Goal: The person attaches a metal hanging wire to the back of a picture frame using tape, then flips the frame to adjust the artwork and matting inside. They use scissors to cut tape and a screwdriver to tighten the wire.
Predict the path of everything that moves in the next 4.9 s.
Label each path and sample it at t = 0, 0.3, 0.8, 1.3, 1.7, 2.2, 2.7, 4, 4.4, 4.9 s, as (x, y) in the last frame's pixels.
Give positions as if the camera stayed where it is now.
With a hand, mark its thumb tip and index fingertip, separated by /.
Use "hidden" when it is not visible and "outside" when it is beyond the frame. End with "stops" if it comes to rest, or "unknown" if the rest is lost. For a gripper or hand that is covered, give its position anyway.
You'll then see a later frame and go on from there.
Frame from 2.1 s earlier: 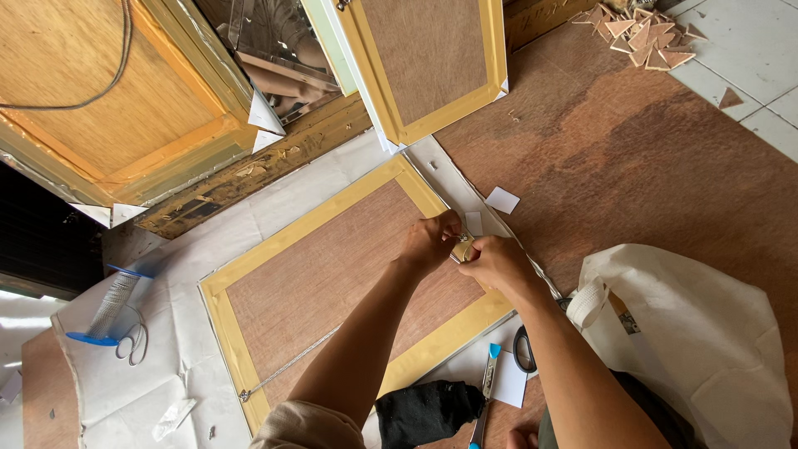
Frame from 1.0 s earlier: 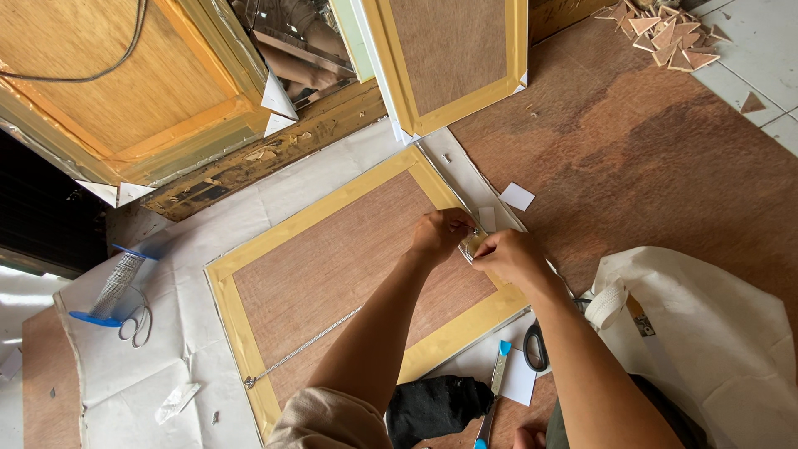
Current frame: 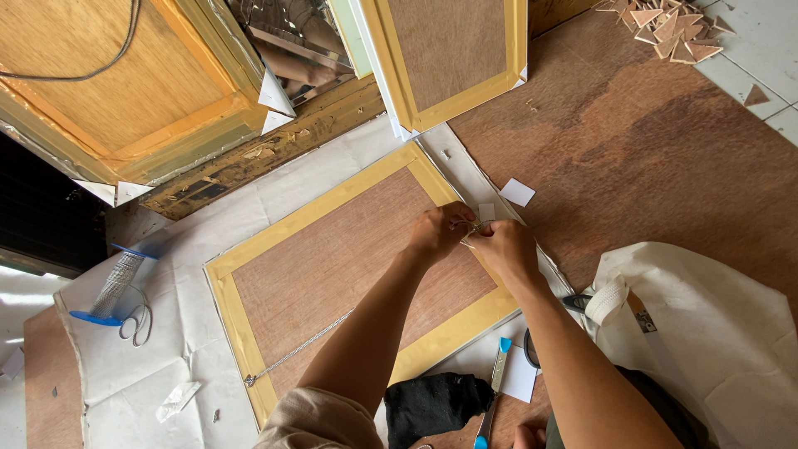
silver hanging wire: (345, 318) (334, 325) (346, 317) (321, 336) (349, 315) (369, 303) (372, 302) (361, 357) (369, 389) (368, 378)
left hand: (467, 227)/(473, 217) (466, 222)/(476, 216) (465, 220)/(472, 221) (455, 225)/(466, 227) (477, 217)/(473, 220) (477, 230)/(486, 221) (476, 210)/(475, 213) (448, 379)/(408, 314) (446, 370)/(423, 372) (448, 371)/(436, 337)
right hand: (465, 234)/(477, 241) (467, 234)/(476, 237) (465, 230)/(479, 221) (492, 210)/(497, 210) (493, 222)/(500, 210) (491, 229)/(497, 217) (494, 219)/(503, 204) (510, 236)/(511, 231) (495, 254)/(495, 247) (465, 267)/(461, 265)

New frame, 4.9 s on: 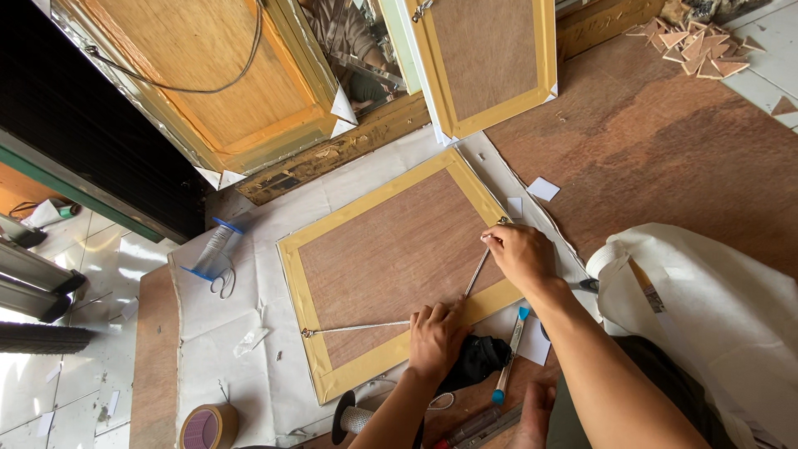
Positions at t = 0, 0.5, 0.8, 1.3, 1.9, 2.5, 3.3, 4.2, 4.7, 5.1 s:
silver hanging wire: (403, 323) (397, 288) (395, 290) (408, 284) (409, 287) (408, 288) (407, 280) (399, 284) (402, 283) (403, 278)
black-handled scissors: (583, 286) (583, 286) (583, 286) (583, 286) (583, 286) (583, 286) (583, 286) (583, 286) (574, 305) (578, 298)
left hand: (470, 327)/(462, 298) (495, 213)/(492, 231) (493, 228)/(490, 231) (495, 234)/(491, 233) (492, 231)/(487, 228) (489, 236)/(494, 232) (490, 225)/(483, 236) (467, 291)/(434, 258) (504, 241)/(477, 259) (493, 213)/(502, 229)
right hand: (488, 237)/(485, 237) (496, 237)/(493, 238) (496, 241)/(493, 246) (495, 230)/(513, 228) (496, 233)/(521, 232) (501, 242)/(518, 239) (515, 209)/(519, 212) (527, 257)/(541, 257) (594, 333)/(610, 287) (597, 319)/(604, 292)

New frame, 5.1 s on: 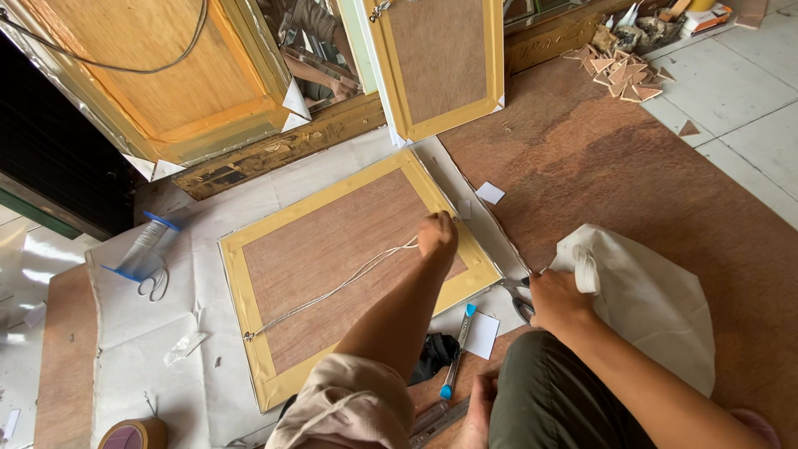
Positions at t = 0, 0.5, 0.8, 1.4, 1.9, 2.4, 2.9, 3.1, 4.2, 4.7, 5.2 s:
picture frame with taped plywood back: (349, 268) (331, 278) stops
silver hanging wire: (354, 276) (333, 283) (335, 289) (328, 289) stops
black-handled scissors: (519, 292) (557, 250) (491, 233) (408, 259) (406, 262) (504, 250) (512, 263) (504, 266) (501, 272) (506, 286) (506, 286)
black spool of wire: (283, 405) (283, 405) (283, 405) (283, 405) (283, 405) (283, 405) outside outside outside outside outside
left hand: (443, 212)/(452, 228) (425, 223)/(431, 235) (398, 237)/(399, 248) (396, 246)/(399, 257) (398, 249)/(399, 259) (428, 393)/(430, 359) outside/(350, 437) outside/(347, 426) (341, 444)/(352, 414) (341, 445)/(358, 430) outside/(321, 429)
right hand: (536, 313)/(542, 288) (575, 284)/(570, 285) (474, 264)/(490, 253) (406, 249)/(416, 290) (405, 252)/(410, 290) (486, 279)/(519, 278) (507, 293)/(519, 273) (499, 306)/(495, 301) (480, 316)/(480, 293) (452, 319)/(450, 307) (372, 372)/(361, 368)

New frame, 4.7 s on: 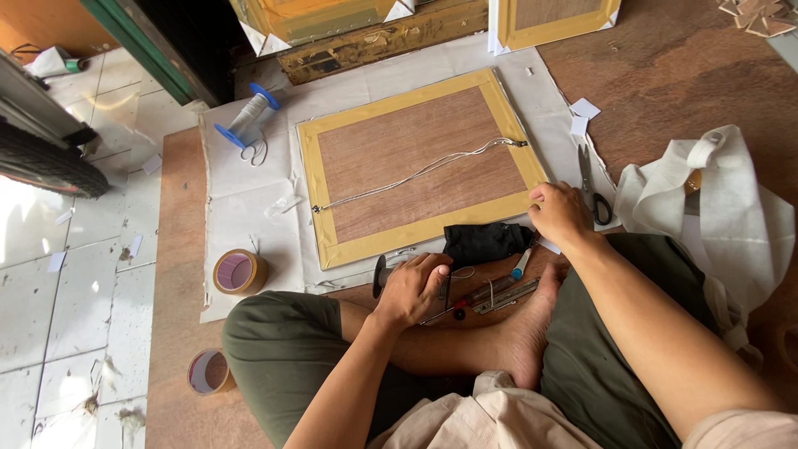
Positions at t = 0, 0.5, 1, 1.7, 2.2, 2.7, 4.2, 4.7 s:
brown tape roll: (239, 271) (239, 271) (247, 255) (473, 189) (470, 186) (476, 201) (471, 230) (459, 222)
left hand: (444, 265)/(453, 263) (429, 265)/(431, 248) (264, 254)/(262, 255) (471, 221)/(464, 224) (464, 217)/(463, 219) (460, 225)/(463, 228) (480, 234)/(491, 195) (473, 216)/(480, 175)
right hand: (535, 207)/(533, 198) (460, 233)/(450, 229) (314, 263)/(307, 259) (483, 211)/(493, 156) (482, 201)/(490, 162) (508, 202)/(496, 176) (507, 193)/(502, 176) (573, 206)/(607, 204)

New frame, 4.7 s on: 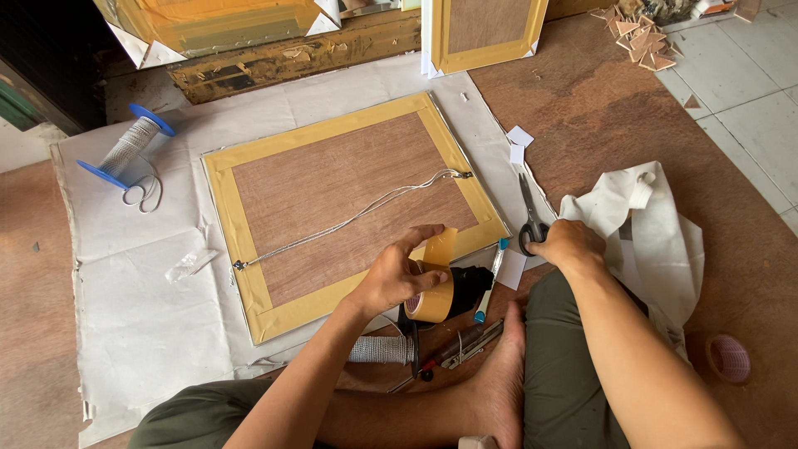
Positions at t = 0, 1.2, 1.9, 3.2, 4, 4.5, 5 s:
silver hanging wire: (353, 218) (353, 218) (353, 218) (353, 218) (353, 218) (370, 204) (371, 202)
black-handled scissors: (532, 220) (462, 265) (467, 268) (531, 216) (547, 223) stops
brown tape roll: (429, 292) (374, 291) (368, 290) (401, 319) stops
small piece of brown tape: hidden hidden hidden hidden (489, 129) (453, 159) (449, 169)
left hand: (444, 283)/(444, 231) (387, 264)/(408, 220) (381, 261)/(401, 214) (450, 279)/(452, 236) (416, 204)/(411, 186) (444, 174)/(446, 173) (440, 170)/(434, 173)
right hand: (527, 247)/(556, 241) (459, 284)/(471, 281) (466, 285)/(477, 286) (525, 236)/(546, 215) (496, 119)/(497, 116) (459, 150)/(455, 147) (451, 163)/(449, 161)

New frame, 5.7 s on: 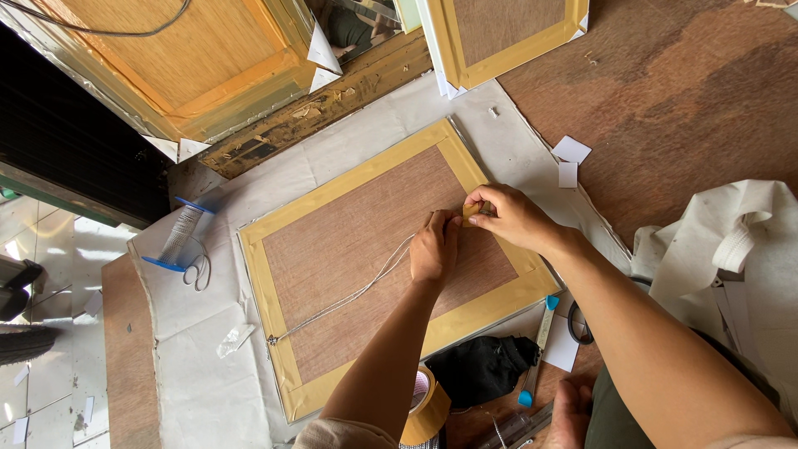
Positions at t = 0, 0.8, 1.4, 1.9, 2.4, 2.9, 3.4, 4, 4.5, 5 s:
left hand: (458, 218)/(456, 220) (461, 219)/(457, 223) (462, 219)/(458, 223) (462, 219)/(458, 222) (463, 220)/(457, 224) (463, 222)/(458, 225) (466, 237)/(449, 210) (464, 228)/(460, 220) (466, 217)/(460, 220) (461, 214)/(456, 226)
right hand: (472, 218)/(469, 207) (475, 222)/(457, 192) (475, 225)/(455, 187) (470, 223)/(456, 202) (470, 226)/(461, 202) (473, 226)/(475, 220) (475, 215)/(461, 189) (476, 216)/(461, 193) (475, 212)/(461, 192) (474, 220)/(474, 216)

